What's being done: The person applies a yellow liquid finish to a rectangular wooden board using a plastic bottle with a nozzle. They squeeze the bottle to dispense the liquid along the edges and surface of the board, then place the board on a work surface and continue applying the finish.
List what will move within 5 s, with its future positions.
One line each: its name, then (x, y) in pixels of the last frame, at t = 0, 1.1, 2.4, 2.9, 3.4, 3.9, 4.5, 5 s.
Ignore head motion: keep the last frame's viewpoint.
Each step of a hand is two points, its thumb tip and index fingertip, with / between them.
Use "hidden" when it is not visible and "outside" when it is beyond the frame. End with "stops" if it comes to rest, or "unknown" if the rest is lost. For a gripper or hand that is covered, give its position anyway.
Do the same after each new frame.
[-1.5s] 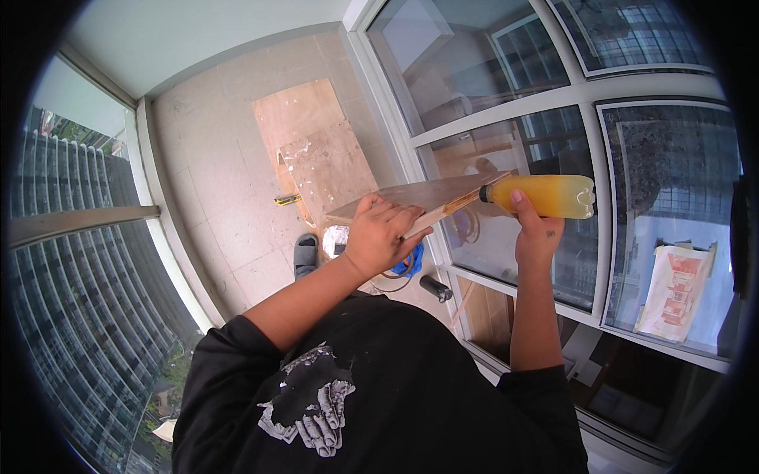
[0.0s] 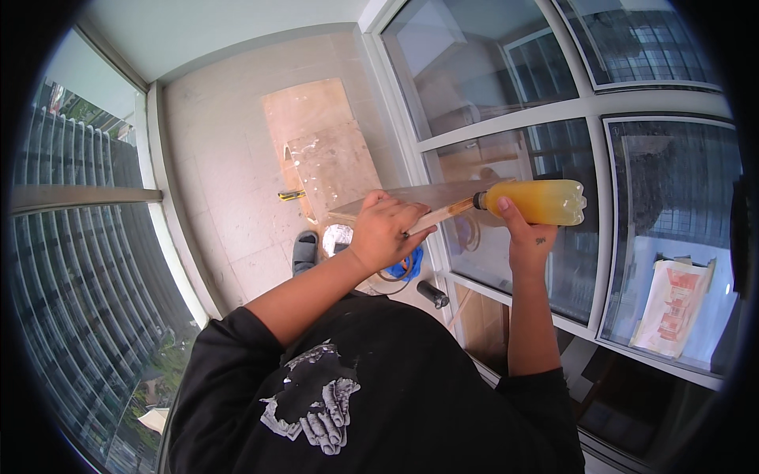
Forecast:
plastic bottle of yellow liquid: (531, 201) (510, 209) (504, 221) (500, 228) (506, 223) (510, 214) (496, 214) (512, 208)
right hand: (500, 201)/(513, 187) (508, 206)/(501, 190) (462, 225)/(482, 198) (460, 230)/(483, 201) (462, 227)/(484, 199) (466, 219)/(489, 192) (454, 217)/(476, 192) (468, 213)/(486, 192)

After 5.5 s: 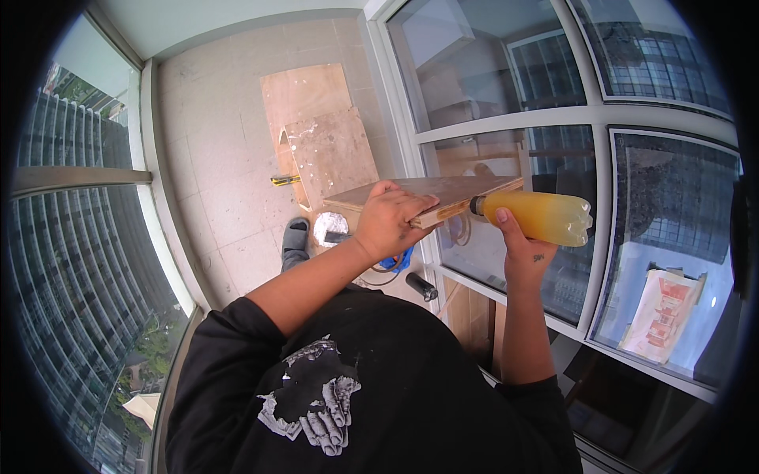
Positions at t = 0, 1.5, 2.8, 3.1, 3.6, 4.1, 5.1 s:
plastic bottle of yellow liquid: (534, 216) (520, 208) (527, 217) (558, 205) (518, 214) (510, 210) (510, 223)
right hand: (500, 211)/(514, 200) (480, 208)/(500, 189) (495, 212)/(509, 198) (537, 196)/(548, 189) (518, 214)/(511, 191) (510, 208)/(504, 188) (464, 228)/(496, 193)

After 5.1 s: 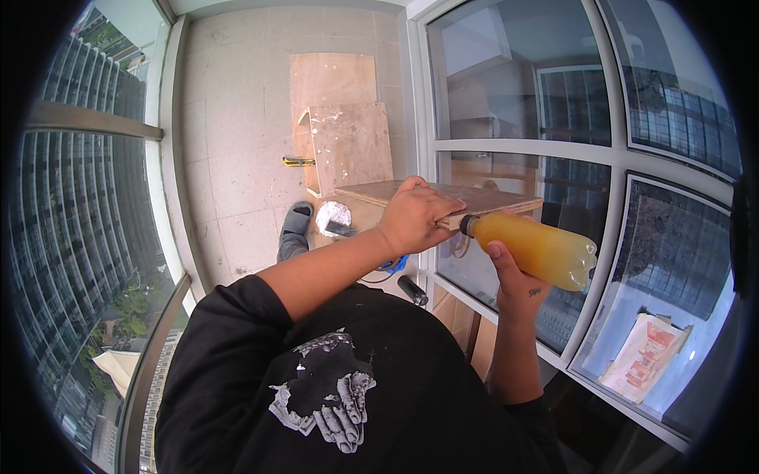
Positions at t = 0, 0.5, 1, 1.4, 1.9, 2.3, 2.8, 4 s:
right hand: (488, 244)/(523, 216) (488, 242)/(522, 213) (474, 254)/(510, 218) (475, 253)/(512, 219) (502, 236)/(528, 213) (478, 244)/(513, 212) (477, 238)/(512, 206) (483, 242)/(519, 208)

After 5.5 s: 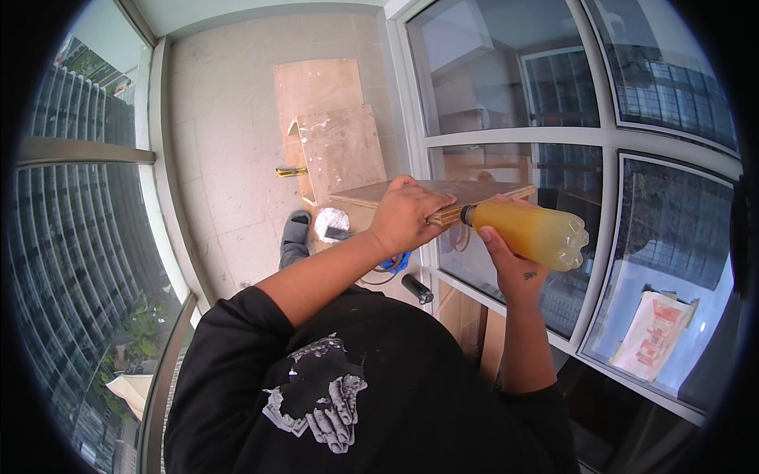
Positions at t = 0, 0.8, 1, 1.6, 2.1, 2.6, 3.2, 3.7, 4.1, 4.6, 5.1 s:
dark brown wooden board: (451, 190) (454, 188) (447, 189) (445, 190) (449, 193) (451, 194) (444, 183) (422, 169) (435, 161) (394, 173) (388, 166)
plastic bottle of yellow liquid: (525, 231) (519, 225) (531, 213) (531, 210) (525, 225) (519, 221) (515, 274) (448, 341) (447, 343) (442, 334) (440, 331)
left hand: (441, 224)/(451, 200) (445, 222)/(449, 199) (443, 222)/(449, 199) (444, 224)/(446, 201) (443, 223)/(444, 202) (436, 219)/(439, 198) (401, 205)/(398, 193) (385, 193)/(373, 184) (429, 155)/(416, 150) (369, 150)/(350, 141) (377, 153)/(362, 142)
right hand: (482, 230)/(513, 199) (481, 218)/(507, 195) (483, 217)/(508, 192) (496, 210)/(508, 198) (491, 218)/(505, 206) (489, 214)/(502, 202) (512, 268)/(510, 266) (449, 333)/(444, 333) (447, 337)/(441, 337) (443, 328)/(437, 328) (442, 325)/(435, 324)

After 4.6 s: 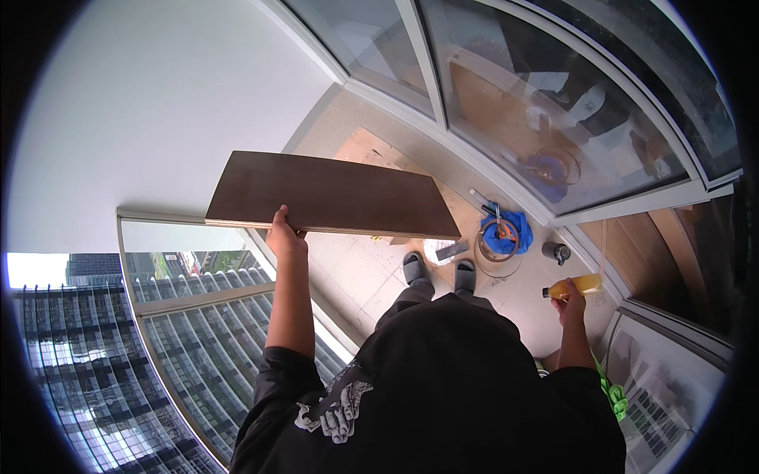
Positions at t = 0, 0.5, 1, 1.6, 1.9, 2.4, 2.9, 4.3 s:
dark brown wooden board: (332, 196) (305, 201) (296, 206) (359, 218) (375, 199) (367, 190) (378, 163) (357, 216)
plastic bottle of yellow liquid: (573, 287) (573, 285) (574, 274) (554, 239) (555, 247) (564, 298) (531, 223) (538, 274)
left hand: (284, 206)/(285, 207) (281, 205)/(278, 206) (279, 212)/(275, 219) (339, 261)/(327, 261) (355, 234)/(342, 236) (348, 214)/(338, 216) (342, 206)/(331, 208) (338, 254)/(331, 255)
right hand: (568, 279)/(566, 283) (569, 276)/(565, 280) (575, 263)/(568, 269) (566, 226)/(550, 235) (564, 234)/(549, 244) (574, 285)/(558, 293) (546, 213)/(524, 221) (538, 259)/(533, 273)

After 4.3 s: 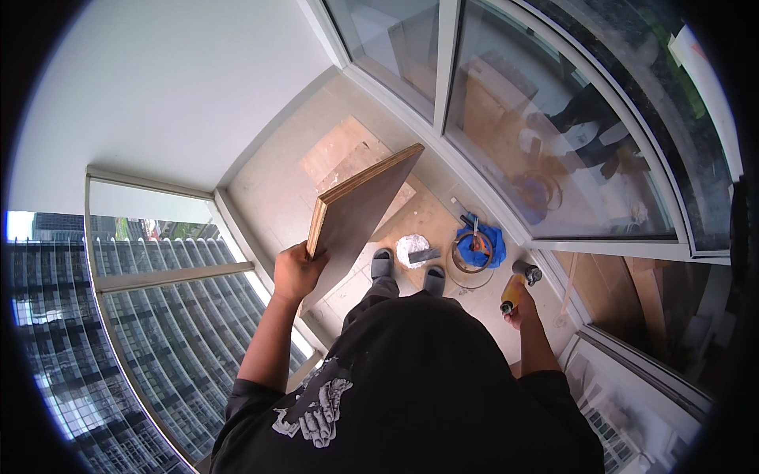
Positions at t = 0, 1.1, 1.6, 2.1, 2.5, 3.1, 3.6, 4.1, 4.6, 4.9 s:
dark brown wooden board: (353, 216) (298, 182) (304, 187) (337, 199) (349, 189) (348, 186) (356, 195) (351, 197) (350, 196) (356, 200)
plastic bottle of yellow liquid: (514, 294) (508, 296) (514, 306) (513, 307) (512, 316) (492, 298) (469, 275) (456, 257) (445, 248) (445, 255)
left hand: (328, 254)/(319, 254) (279, 192)/(276, 194) (267, 180)/(266, 183) (305, 192)/(304, 195) (323, 184)/(322, 187) (323, 185)/(325, 187) (326, 191)/(328, 193) (320, 207)/(325, 208) (330, 210)/(334, 212) (335, 211)/(334, 217)
right hand: (516, 280)/(509, 292) (510, 284)/(505, 295) (517, 293)/(512, 304) (516, 294)/(511, 305) (514, 303)/(509, 314) (496, 285)/(491, 301) (472, 259)/(466, 279) (457, 242)/(452, 261) (446, 234)/(441, 253) (447, 242)/(442, 259)

